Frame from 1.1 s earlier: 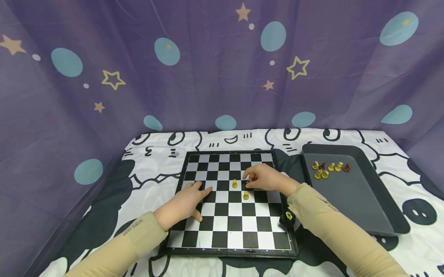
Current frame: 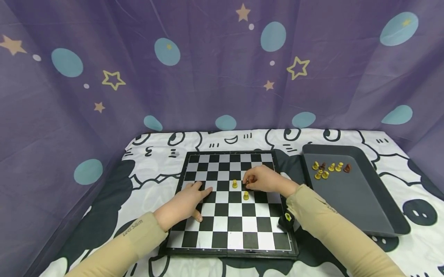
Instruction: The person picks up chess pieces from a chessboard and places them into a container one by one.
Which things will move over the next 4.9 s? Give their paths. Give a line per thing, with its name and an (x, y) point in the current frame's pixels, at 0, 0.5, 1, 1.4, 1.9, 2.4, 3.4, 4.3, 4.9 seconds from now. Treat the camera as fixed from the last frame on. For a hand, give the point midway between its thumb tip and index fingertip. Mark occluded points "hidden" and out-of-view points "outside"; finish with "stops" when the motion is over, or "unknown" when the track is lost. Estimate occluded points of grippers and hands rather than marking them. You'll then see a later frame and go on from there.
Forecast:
dark red-brown chess pawn: (247, 183) (247, 179) (250, 179) (256, 179) (270, 174) (287, 165) (329, 158) (333, 171) (333, 173)
right hand: (240, 186) (240, 183) (243, 182) (249, 182) (264, 175) (281, 166) (323, 156) (326, 169) (326, 173)

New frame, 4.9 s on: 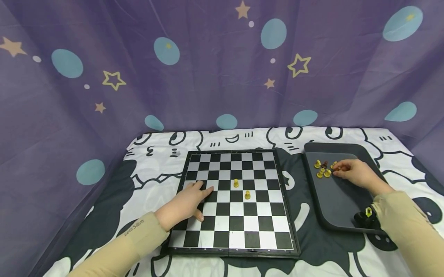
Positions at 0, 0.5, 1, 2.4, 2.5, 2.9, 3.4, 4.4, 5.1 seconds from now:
right hand: (328, 171) (329, 171) (331, 167) (283, 175) (279, 176) (263, 179) (251, 183) (240, 191) (238, 196)

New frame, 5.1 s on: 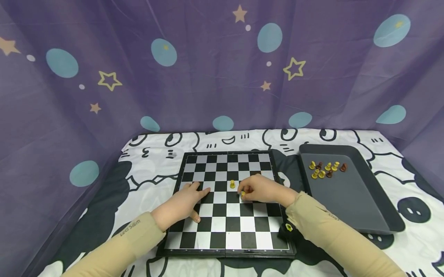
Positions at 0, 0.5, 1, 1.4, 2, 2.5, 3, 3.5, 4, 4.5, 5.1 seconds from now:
yellow chess pawn: (243, 195) (242, 195) (245, 187) (253, 184) (270, 185) (291, 176) (315, 160) (331, 159) (338, 167) (338, 172) (337, 174)
right hand: (235, 197) (235, 197) (238, 189) (246, 185) (263, 186) (282, 176) (307, 161) (322, 159) (329, 166) (332, 171) (331, 174)

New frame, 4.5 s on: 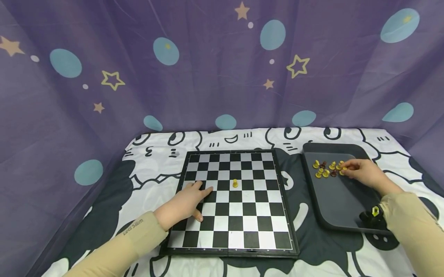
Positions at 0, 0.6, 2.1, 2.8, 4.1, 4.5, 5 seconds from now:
right hand: (336, 170) (335, 173) (315, 167) (286, 171) (237, 176) (232, 180) (229, 182)

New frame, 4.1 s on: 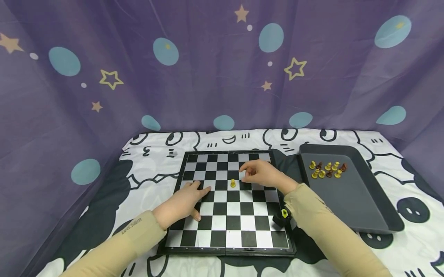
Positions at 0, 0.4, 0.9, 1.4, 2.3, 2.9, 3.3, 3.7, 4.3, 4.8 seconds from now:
yellow chess pawn: (233, 184) (233, 184) (233, 184) (232, 183) (234, 178) (243, 176) (258, 178) (276, 175) (313, 158) (338, 158)
right hand: (235, 176) (230, 180) (227, 182) (226, 183) (227, 178) (237, 176) (251, 178) (271, 174) (307, 157) (331, 155)

